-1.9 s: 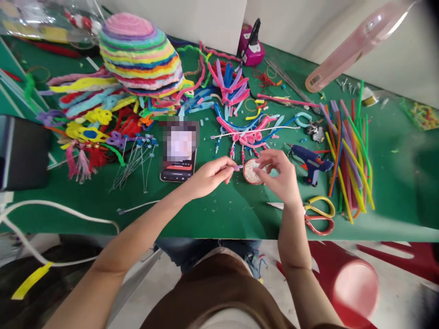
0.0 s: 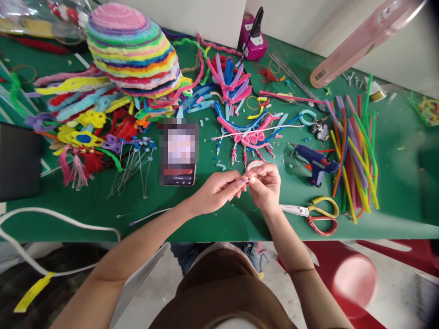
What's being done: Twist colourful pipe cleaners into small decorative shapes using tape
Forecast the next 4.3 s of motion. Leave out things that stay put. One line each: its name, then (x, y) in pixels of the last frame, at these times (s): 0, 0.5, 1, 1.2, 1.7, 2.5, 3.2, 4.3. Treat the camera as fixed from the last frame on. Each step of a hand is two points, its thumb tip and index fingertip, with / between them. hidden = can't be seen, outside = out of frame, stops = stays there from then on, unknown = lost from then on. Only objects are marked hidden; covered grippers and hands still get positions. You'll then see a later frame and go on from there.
left hand: (247, 180)/(240, 193) (247, 180)/(240, 194) (248, 183)/(241, 194) (250, 183)/(242, 193) (248, 188)/(241, 197) (241, 190)/(239, 192) (239, 183)/(240, 185) (240, 180)/(235, 188)
right hand: (248, 181)/(257, 174) (246, 180)/(256, 169) (242, 184)/(253, 169) (243, 181)/(257, 169) (243, 185)/(239, 184) (241, 184)/(240, 185) (247, 180)/(247, 180) (266, 175)/(261, 172)

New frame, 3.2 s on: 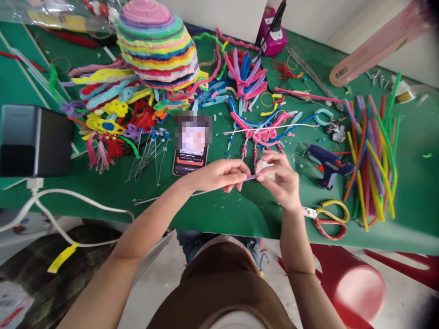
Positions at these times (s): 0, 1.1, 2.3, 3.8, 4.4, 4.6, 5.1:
right hand: (257, 176)/(256, 176) (275, 173)/(270, 170) (261, 177)/(273, 170) (255, 178)/(270, 171) (251, 180)/(252, 174) (252, 178)/(250, 175) (279, 160)/(272, 162)

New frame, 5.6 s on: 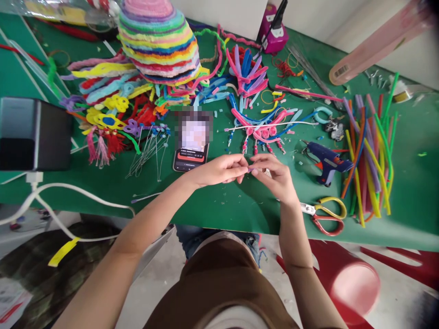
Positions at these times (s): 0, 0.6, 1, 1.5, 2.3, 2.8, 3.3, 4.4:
right hand: (253, 171)/(250, 168) (271, 167)/(267, 163) (273, 166)/(271, 153) (259, 166)/(268, 157) (255, 169)/(269, 161) (254, 172)/(255, 166) (254, 171)/(255, 164) (256, 174)/(272, 161)

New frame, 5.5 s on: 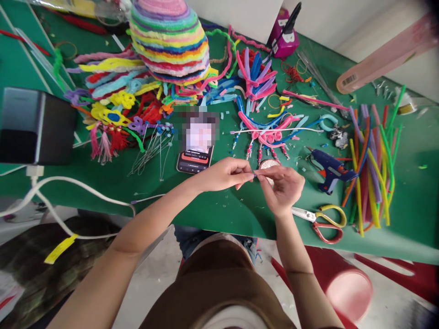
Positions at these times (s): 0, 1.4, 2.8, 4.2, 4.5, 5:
purple pipe cleaner with thin white stem: (254, 174) (252, 176) (254, 167) (260, 181) stops
left hand: (258, 177)/(248, 183) (251, 178)/(251, 179) (252, 165)/(247, 171) (259, 183)/(252, 190) stops
right hand: (258, 178)/(275, 169) (255, 176)/(256, 175) (275, 169)/(267, 165) (264, 184)/(282, 177) (263, 185)/(283, 179) (262, 183)/(285, 174)

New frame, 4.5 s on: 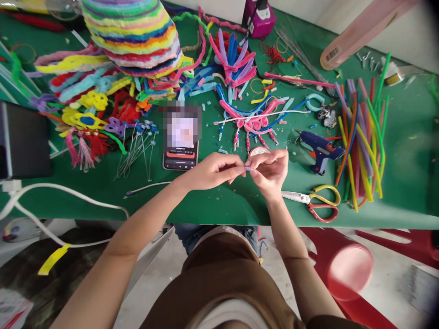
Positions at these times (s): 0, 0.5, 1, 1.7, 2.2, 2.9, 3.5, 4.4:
purple pipe cleaner with thin white stem: (247, 168) (247, 168) (247, 167) (245, 166) (245, 163) (239, 161) (243, 156) (245, 163)
left hand: (247, 170)/(242, 178) (246, 169)/(242, 178) (246, 169)/(241, 178) (250, 170)/(240, 179) (246, 168)/(246, 169) (234, 168)/(232, 172) (242, 157)/(238, 165) (247, 166)/(241, 175)
right hand: (250, 171)/(270, 162) (248, 170)/(271, 158) (250, 169)/(273, 155) (244, 168)/(269, 159) (244, 165)/(243, 164) (272, 152)/(269, 154) (268, 164)/(262, 155) (252, 163)/(269, 157)

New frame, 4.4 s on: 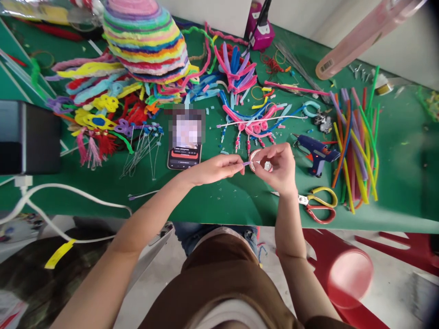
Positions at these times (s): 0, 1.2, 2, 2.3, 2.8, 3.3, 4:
right hand: (253, 164)/(269, 158) (254, 162)/(259, 155) (254, 161)/(259, 155) (253, 162)/(259, 155) (253, 162)/(258, 157) (252, 162)/(258, 157) (246, 167)/(255, 159)

